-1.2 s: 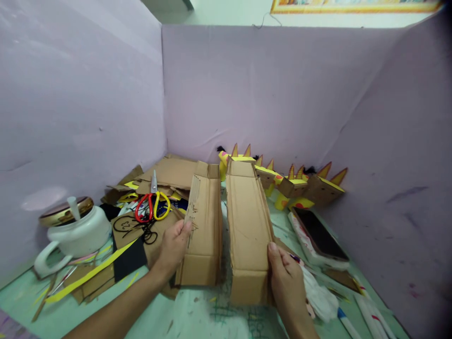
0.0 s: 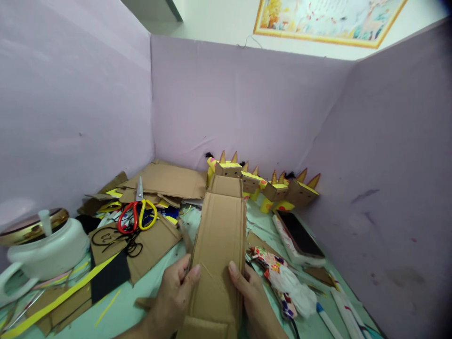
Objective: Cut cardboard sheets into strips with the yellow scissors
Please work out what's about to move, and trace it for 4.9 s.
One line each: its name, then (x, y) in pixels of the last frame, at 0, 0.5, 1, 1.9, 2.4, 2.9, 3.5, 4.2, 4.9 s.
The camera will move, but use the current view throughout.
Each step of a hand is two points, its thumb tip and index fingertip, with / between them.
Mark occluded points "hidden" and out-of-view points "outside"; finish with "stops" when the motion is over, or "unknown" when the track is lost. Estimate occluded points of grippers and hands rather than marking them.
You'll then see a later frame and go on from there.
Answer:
stack of long cardboard panels: (218, 259) (193, 283) (198, 303) (199, 305) (244, 257) (195, 255) (202, 277) (212, 245) (253, 269)
left hand: (207, 266)/(210, 265) (184, 234)/(184, 226) (184, 233)/(188, 229) (183, 226)/(184, 222) (197, 275)/(193, 240) (197, 256)/(198, 250) (197, 247)/(198, 238) (216, 289)/(219, 265) unknown
right hand: (230, 263)/(222, 256) (211, 304)/(201, 292) (213, 287)/(223, 316) unknown

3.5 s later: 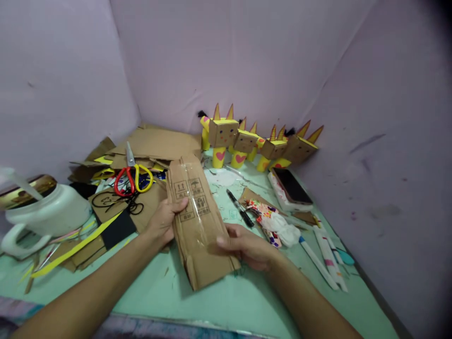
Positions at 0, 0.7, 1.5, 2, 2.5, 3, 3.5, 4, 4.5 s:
scissors with yellow and red handles: (132, 170) (132, 170) (132, 170) (132, 170) (132, 170) (132, 170) (131, 168) (123, 163) (105, 162)
stack of long cardboard panels: (199, 223) (207, 198) (246, 213) (222, 237) (220, 240) (214, 238) (224, 236) (225, 230) (227, 232)
left hand: (193, 201)/(194, 194) (212, 231)/(215, 213) unknown
right hand: (218, 237)/(204, 231) (219, 237)/(210, 222) (260, 195)/(246, 189) (222, 217)/(215, 206) (223, 218)/(216, 211) (219, 221)/(212, 206) (227, 219)/(223, 201) (230, 217)/(222, 199) (233, 217)/(224, 199)

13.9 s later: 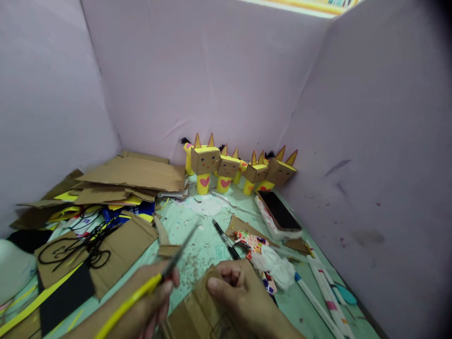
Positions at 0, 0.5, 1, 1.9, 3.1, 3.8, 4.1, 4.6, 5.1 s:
scissors with yellow and red handles: (159, 280) (150, 265) outside (191, 282) (179, 272) (162, 258) (167, 266) (168, 269) (160, 267)
stack of long cardboard panels: (201, 315) (242, 323) (247, 319) (236, 290) (216, 314) (204, 288) (211, 283) (219, 265) (207, 280)
left hand: (178, 289)/(175, 294) (172, 284)/(169, 274) outside (222, 323)/(220, 282) (168, 313)/(190, 291) (193, 254)/(185, 227) (193, 274)/(184, 223) (185, 272)/(198, 237) (187, 263)/(195, 244)
right hand: (205, 280)/(221, 296) (232, 240)/(230, 246) (236, 236)/(234, 242) (279, 220)/(275, 219) (208, 306)/(216, 288) (209, 266)/(206, 249) (223, 253)/(218, 239) (231, 246)/(227, 240) (222, 258)/(220, 246)

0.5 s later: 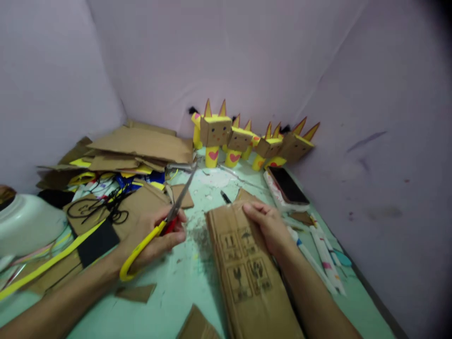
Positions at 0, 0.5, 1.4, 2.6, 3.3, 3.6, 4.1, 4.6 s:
scissors with yellow and red handles: (165, 224) (187, 303) (204, 240) (195, 230) (177, 219) (182, 225) (182, 228) (176, 226)
stack of long cardboard panels: (249, 273) (253, 271) (244, 249) (228, 265) (215, 245) (222, 242) (229, 228) (219, 239)
left hand: (186, 241)/(183, 233) (185, 291)/(196, 294) (232, 272)/(229, 242) (187, 260)/(206, 244) (206, 216)/(197, 194) (208, 232)/(197, 189) (200, 230)/(209, 203) (201, 223)/(208, 209)
right hand: (242, 208)/(239, 214) (245, 206)/(243, 211) (291, 193)/(286, 192) (219, 259)/(227, 246) (220, 227)/(216, 215) (234, 219)/(227, 207) (241, 214)/(235, 210) (233, 222)/(229, 213)

